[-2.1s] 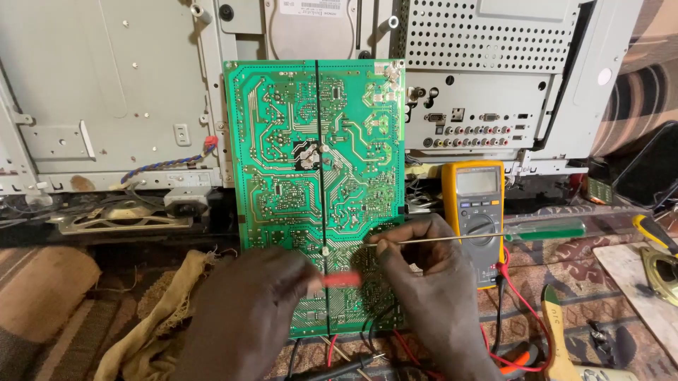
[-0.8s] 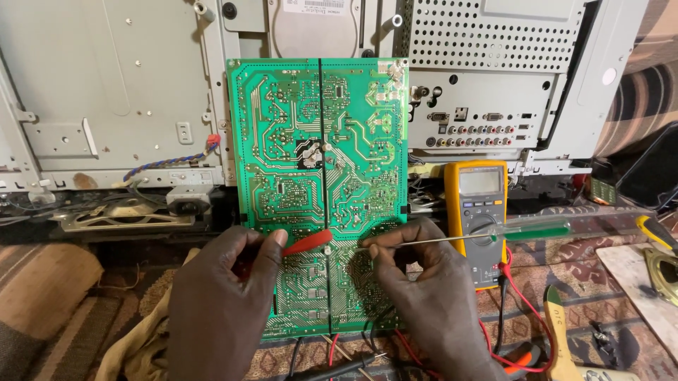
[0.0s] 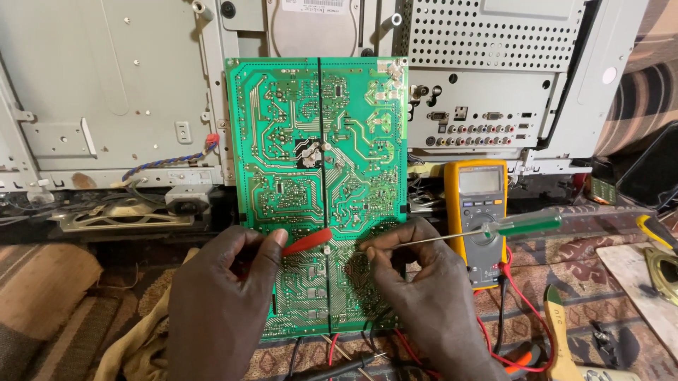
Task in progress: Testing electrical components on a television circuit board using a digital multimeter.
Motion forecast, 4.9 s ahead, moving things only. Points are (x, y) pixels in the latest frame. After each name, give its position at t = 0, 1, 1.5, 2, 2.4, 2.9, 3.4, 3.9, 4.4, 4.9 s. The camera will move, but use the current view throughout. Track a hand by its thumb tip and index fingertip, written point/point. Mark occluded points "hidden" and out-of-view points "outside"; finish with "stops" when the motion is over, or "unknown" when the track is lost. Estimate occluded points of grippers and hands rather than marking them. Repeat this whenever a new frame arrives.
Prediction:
red toothbrush: (288, 250) (309, 301) (270, 259) (269, 256) (270, 257) stops
green-handled screwdriver: (471, 233) (474, 230) (455, 244) (446, 249) (450, 245) (451, 246) (446, 251) (444, 250) (443, 247) (437, 243)
left hand: (282, 237)/(273, 266) (305, 285)/(274, 305) (257, 236)/(245, 280) (255, 234)/(245, 276) (258, 236)/(245, 278) (258, 236)/(251, 272) stops
right hand: (372, 251)/(375, 254) (374, 251)/(378, 257) (358, 259)/(361, 258) (350, 263)/(351, 261) (352, 261)/(357, 258) (353, 260)/(357, 256) (351, 264)/(353, 264) stops

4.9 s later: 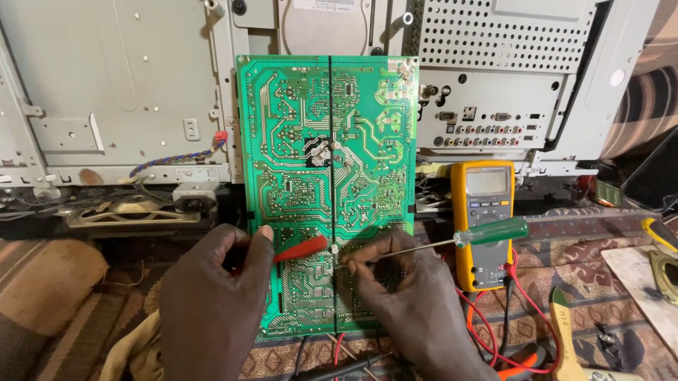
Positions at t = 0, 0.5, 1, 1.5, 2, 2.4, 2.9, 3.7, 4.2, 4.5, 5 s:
red toothbrush: (281, 256) (281, 255) (281, 256) (281, 256) (281, 256) (288, 250) (304, 243) (309, 273) (329, 277) (304, 232) (301, 230)
green-handled screwdriver: (444, 242) (458, 244) (456, 244) (455, 251) (458, 246) (458, 244) (459, 242) (490, 231) (489, 230) (505, 242) (491, 242)
left hand: (268, 234)/(257, 272) (271, 233)/(259, 273) (273, 233)/(258, 274) (275, 235)/(263, 270) (276, 232)/(260, 271) (287, 231)/(269, 269) (297, 239)/(281, 265) (301, 273)/(289, 285) (321, 282)/(311, 290) (292, 243)/(297, 238) (291, 241)/(295, 237)
right hand: (356, 265)/(356, 263) (358, 260)/(361, 256) (357, 260)/(360, 260) (355, 259)/(358, 257) (358, 260)/(363, 258) (359, 257)/(367, 256) (361, 259)/(368, 254) (388, 241)/(394, 244) (386, 237)/(393, 241) (392, 231)/(401, 226) (381, 231)/(385, 235)

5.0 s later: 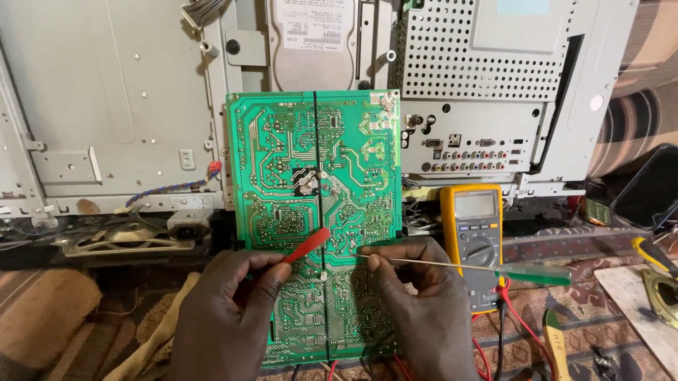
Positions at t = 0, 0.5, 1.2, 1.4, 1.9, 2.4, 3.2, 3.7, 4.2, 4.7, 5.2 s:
red toothbrush: (292, 257) (295, 257) (300, 257) (300, 258) (303, 257) (319, 259) stops
green-handled screwdriver: (478, 268) (479, 268) (500, 268) (500, 267) (499, 268) (498, 266) (496, 281) (500, 278) (505, 274) stops
left hand: (282, 269)/(287, 264) (283, 269)/(288, 264) (291, 271)/(292, 263) (291, 270)/(292, 264) (293, 271)/(294, 263) (310, 273)/(310, 262) (316, 271)/(316, 260) stops
right hand: (370, 257)/(375, 261) (370, 259)/(373, 259) (393, 242)/(399, 239) (394, 240)/(399, 238) (395, 241)/(399, 241) (393, 241)/(397, 239) (393, 240)/(396, 234) (394, 238)/(396, 233) (396, 237)/(403, 236) stops

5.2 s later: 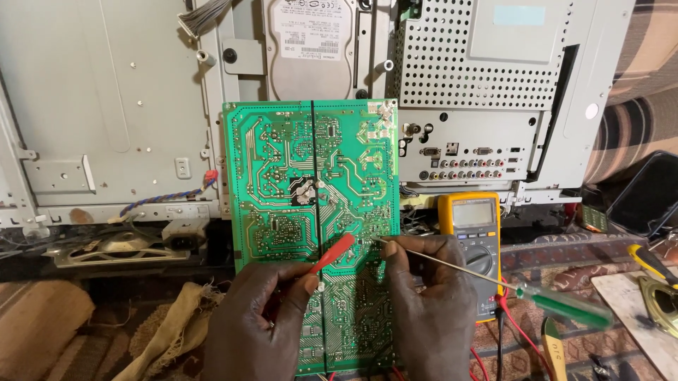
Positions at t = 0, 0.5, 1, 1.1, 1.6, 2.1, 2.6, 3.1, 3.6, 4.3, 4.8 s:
red toothbrush: (318, 267) (316, 266) (317, 266) (316, 265) (315, 266) (315, 266) (315, 265) (314, 265) (314, 265) (337, 260) (337, 307)
green-handled screwdriver: (502, 284) (506, 278) (502, 281) (504, 281) (502, 275) (504, 274) (505, 274) (504, 275) (504, 276) (519, 277) (505, 273)
left hand: (312, 279)/(310, 269) (309, 280)/(309, 269) (310, 280)/(310, 269) (309, 279)/(307, 269) (307, 279)/(307, 267) (308, 278)/(308, 268) (306, 279)/(307, 267) (308, 279)/(307, 267) (307, 279)/(306, 266) (324, 282)/(330, 264) (327, 312)/(343, 304)
right hand: (391, 247)/(397, 247) (395, 245)/(401, 245) (391, 249)/(397, 249) (393, 248)/(398, 246) (392, 245)/(398, 245) (394, 246)/(399, 249) (393, 246)/(401, 248) (394, 249)/(398, 251) (392, 247)/(399, 250) (416, 242)/(418, 245) (397, 247)/(402, 250)

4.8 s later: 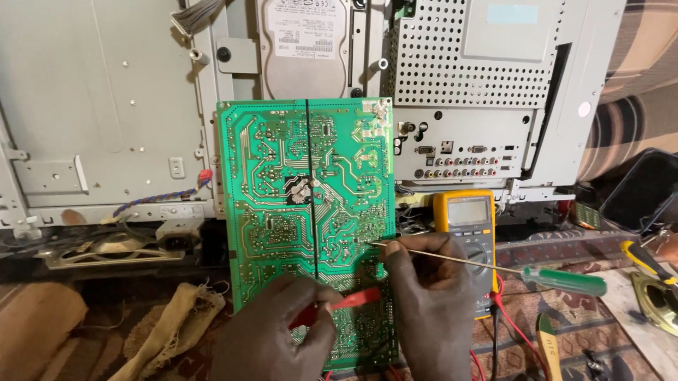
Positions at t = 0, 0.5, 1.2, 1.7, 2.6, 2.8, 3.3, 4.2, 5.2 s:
red toothbrush: (334, 305) (320, 284) (315, 263) (318, 262) (334, 249) (356, 275) (330, 259) (370, 299) (323, 277)
green-handled screwdriver: (501, 269) (506, 270) (505, 273) (499, 270) (518, 273) (522, 276) (518, 267) (523, 265) (509, 266)
left hand: (324, 309)/(339, 301) (310, 291)/(315, 286) (302, 277)/(308, 264) (308, 276)/(311, 259) (322, 269)/(326, 259) (340, 288)/(350, 278) (316, 278)/(325, 262) (351, 316)/(364, 308) (302, 299)/(319, 278)
right hand: (393, 244)/(398, 247) (397, 243)/(401, 244) (395, 241)/(401, 243) (392, 242)/(396, 243) (415, 240)/(417, 242) (418, 239)/(418, 243) (407, 240)/(413, 239) (425, 233)/(425, 238) (400, 240)/(402, 240)

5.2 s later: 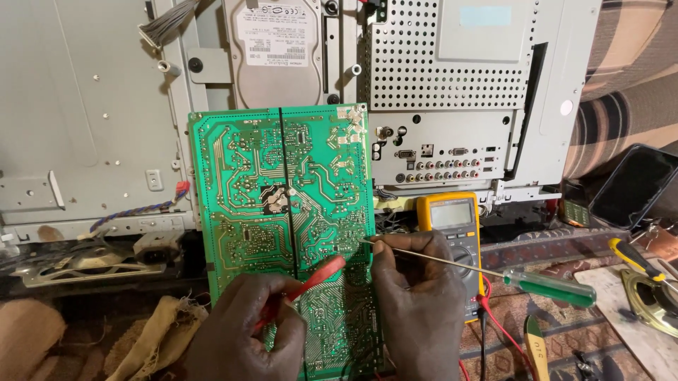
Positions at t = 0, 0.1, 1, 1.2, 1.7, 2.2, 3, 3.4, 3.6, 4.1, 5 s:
red toothbrush: (303, 288) (301, 287) (300, 286) (300, 285) (300, 281) (350, 291) (278, 269) (277, 270) (277, 271) (326, 278) (300, 274)
green-handled screwdriver: (488, 271) (487, 270) (492, 270) (492, 268) (490, 266) (506, 268) (491, 265) (491, 267) (491, 267) (499, 270) (488, 267)
left hand: (282, 311)/(299, 289) (281, 309)/(298, 289) (283, 306)/(296, 288) (280, 307)/(297, 287) (283, 302)/(298, 282) (327, 315)/(345, 297) (262, 294)/(272, 265) (264, 291)/(271, 266) (262, 294)/(272, 266) (310, 299)/(327, 288) (288, 299)/(297, 267)
right hand: (381, 248)/(383, 247) (378, 248)/(382, 248) (383, 244)/(386, 246) (383, 245)/(387, 247) (384, 244)/(389, 248) (402, 243)/(403, 245) (386, 242)/(393, 245) (384, 240)/(392, 243) (385, 240)/(391, 244) (403, 238)/(405, 243) (382, 237)/(391, 236)

